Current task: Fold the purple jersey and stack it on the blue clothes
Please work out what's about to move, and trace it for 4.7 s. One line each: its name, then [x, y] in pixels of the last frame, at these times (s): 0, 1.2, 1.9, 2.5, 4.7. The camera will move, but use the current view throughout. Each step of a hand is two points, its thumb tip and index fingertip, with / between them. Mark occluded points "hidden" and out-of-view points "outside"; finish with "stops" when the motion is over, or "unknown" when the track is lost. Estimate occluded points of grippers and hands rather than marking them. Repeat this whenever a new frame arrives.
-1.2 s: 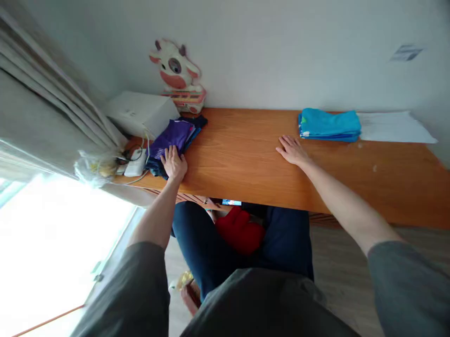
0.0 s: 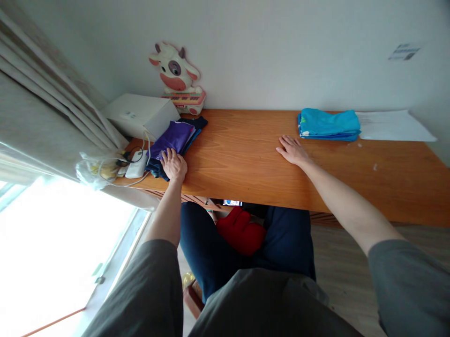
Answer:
right hand: [277, 148]/[278, 137] [277, 148]/[278, 137] [277, 148]/[278, 137] [276, 147]/[278, 136] [227, 231]/[230, 219]

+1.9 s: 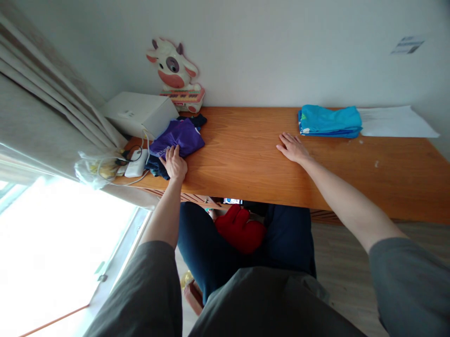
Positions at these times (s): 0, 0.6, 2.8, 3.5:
right hand: [277, 145]/[279, 134] [277, 145]/[278, 134] [227, 230]/[230, 217] [226, 235]/[230, 217]

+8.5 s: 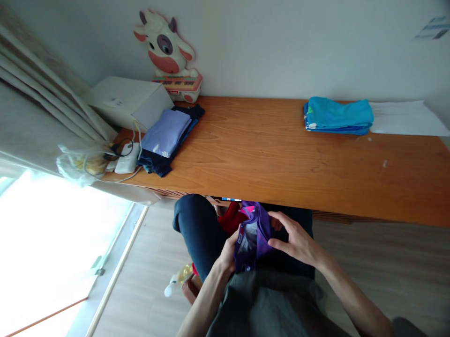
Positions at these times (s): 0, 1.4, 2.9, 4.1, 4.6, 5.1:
purple jersey with pink striped sleeve: [254, 235] [280, 241] [289, 236] [288, 235] [288, 236] [305, 233]
right hand: [265, 240]/[264, 218] [294, 229]/[295, 229] [335, 218]/[332, 218] [356, 206]/[349, 207] [346, 206]/[343, 210] [374, 140]/[395, 136]

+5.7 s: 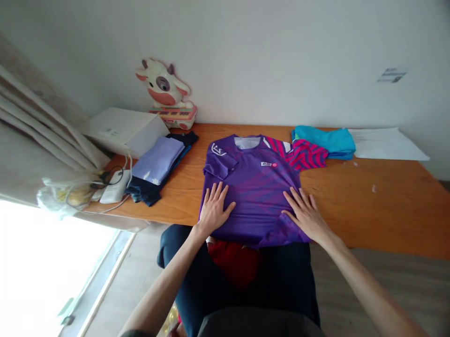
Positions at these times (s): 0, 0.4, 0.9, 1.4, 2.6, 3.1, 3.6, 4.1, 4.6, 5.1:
purple jersey with pink striped sleeve: [257, 189] [254, 187] [256, 192] [257, 183] [256, 178] [261, 197] [261, 187] [258, 185] stops
left hand: [233, 200]/[228, 185] [202, 232]/[192, 229] [225, 230]/[221, 234] [190, 199]/[185, 196] [145, 204]/[141, 200] [184, 226]/[189, 229] [192, 186]/[190, 190] [205, 216]/[194, 204] [200, 207]/[196, 206] [199, 203]/[196, 200]
right hand: [284, 209]/[283, 190] [290, 246]/[283, 221] [317, 248]/[290, 242] [330, 196]/[330, 188] unknown

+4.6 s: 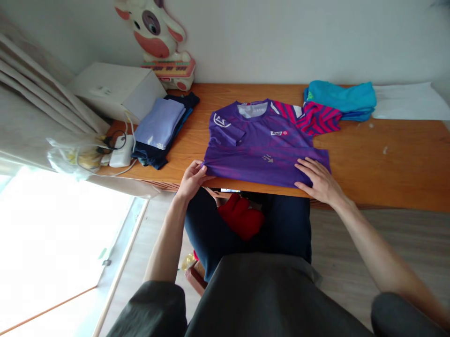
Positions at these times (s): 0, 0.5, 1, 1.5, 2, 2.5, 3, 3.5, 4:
purple jersey with pink striped sleeve: [264, 146] [264, 148] [261, 149] [259, 149] [258, 150] [259, 149] [260, 148] [260, 149] [258, 155]
left hand: [208, 167]/[203, 168] [207, 165]/[203, 163] [202, 169]/[211, 160] [229, 167]/[227, 153] [210, 158]/[210, 150] [204, 151]/[202, 148] [198, 166]/[200, 167] [210, 188]/[213, 175] [203, 171]/[201, 168]
right hand: [296, 183]/[293, 163] [296, 183]/[293, 163] [300, 177]/[300, 158] [300, 177]/[300, 158] [313, 165]/[310, 154] [316, 153]/[318, 154] [324, 176]/[325, 176] [306, 197]/[301, 182] [315, 177]/[313, 178]

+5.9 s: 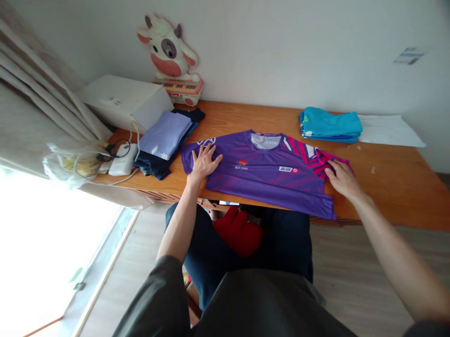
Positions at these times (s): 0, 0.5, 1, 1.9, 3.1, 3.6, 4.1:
left hand: [220, 156]/[217, 147] [217, 156]/[208, 143] [212, 152]/[209, 143] [213, 154]/[206, 141] [256, 148]/[247, 132] [257, 145]/[250, 130] [197, 155]/[185, 146]
right hand: [325, 168]/[326, 161] [334, 163]/[339, 155] [325, 169]/[327, 159] [353, 165]/[355, 161] [277, 151]/[284, 136] [264, 155]/[269, 136] [355, 171]/[363, 168]

